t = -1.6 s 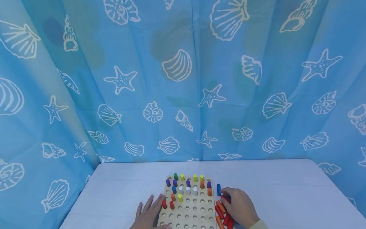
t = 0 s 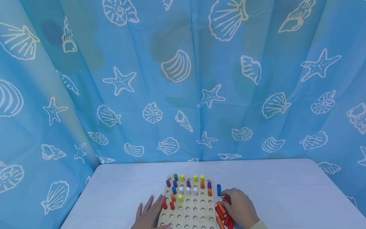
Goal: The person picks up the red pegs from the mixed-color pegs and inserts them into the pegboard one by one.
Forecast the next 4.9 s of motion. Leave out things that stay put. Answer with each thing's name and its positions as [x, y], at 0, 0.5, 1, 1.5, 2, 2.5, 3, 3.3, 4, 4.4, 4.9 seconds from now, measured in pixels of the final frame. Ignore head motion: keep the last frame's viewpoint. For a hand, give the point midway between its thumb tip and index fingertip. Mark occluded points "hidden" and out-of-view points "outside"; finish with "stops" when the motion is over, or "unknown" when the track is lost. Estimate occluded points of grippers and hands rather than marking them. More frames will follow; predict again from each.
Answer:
red wooden peg: [226, 200] [226, 200] hidden hidden hidden hidden hidden hidden hidden hidden [213, 197]
right hand: [222, 197] [222, 196] [222, 199] [222, 198] [221, 195] [221, 193] [220, 194] [219, 192] [216, 192] [213, 194] [211, 194]

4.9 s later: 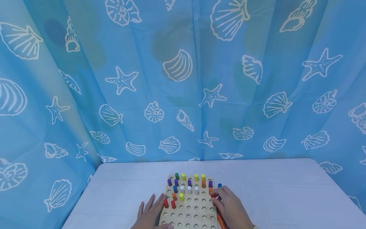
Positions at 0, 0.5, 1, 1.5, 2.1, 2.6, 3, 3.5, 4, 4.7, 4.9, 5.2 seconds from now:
red wooden peg: [214, 197] [210, 197] [205, 198] [201, 198] [195, 199] [189, 200] [185, 201] [182, 202] [182, 203] stops
right hand: [212, 193] [208, 196] [203, 195] [199, 194] [193, 195] [188, 197] [184, 198] [182, 197] [182, 198] stops

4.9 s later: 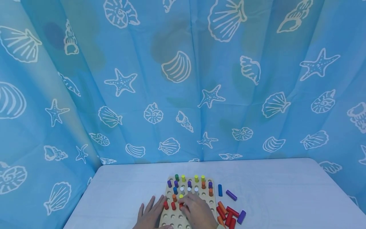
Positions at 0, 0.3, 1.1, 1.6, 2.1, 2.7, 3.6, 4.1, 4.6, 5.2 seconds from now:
right hand: [182, 202] [181, 201] [183, 200] [190, 197] [197, 197] [210, 198] [220, 200] [223, 201] [225, 203] [227, 205]

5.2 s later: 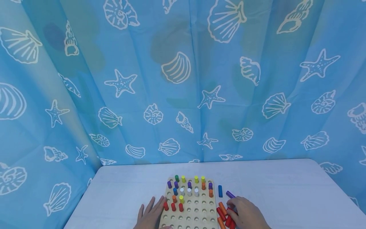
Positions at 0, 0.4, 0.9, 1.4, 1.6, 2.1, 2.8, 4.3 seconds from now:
red wooden peg: [232, 210] [231, 208] [230, 206] [230, 205] [230, 204] [229, 203] [227, 202] [216, 201]
right hand: [227, 206] [227, 207] [226, 206] [226, 204] [226, 204] [225, 203] [224, 202] [215, 199]

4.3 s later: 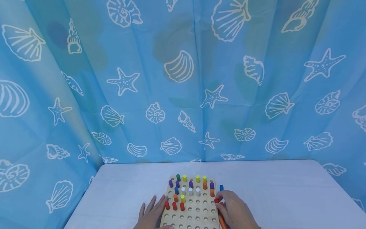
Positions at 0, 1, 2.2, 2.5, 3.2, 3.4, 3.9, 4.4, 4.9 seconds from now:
red wooden peg: [217, 201] [207, 202] [197, 203] [195, 204] [191, 205] stops
right hand: [216, 199] [206, 199] [197, 199] [195, 200] [191, 200] stops

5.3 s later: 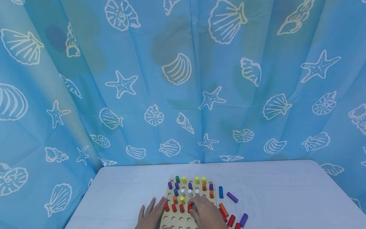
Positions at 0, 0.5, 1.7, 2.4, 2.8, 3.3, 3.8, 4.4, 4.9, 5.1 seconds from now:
right hand: [191, 203] [191, 204] [203, 200] [215, 200] [218, 203] [219, 206] [219, 209] stops

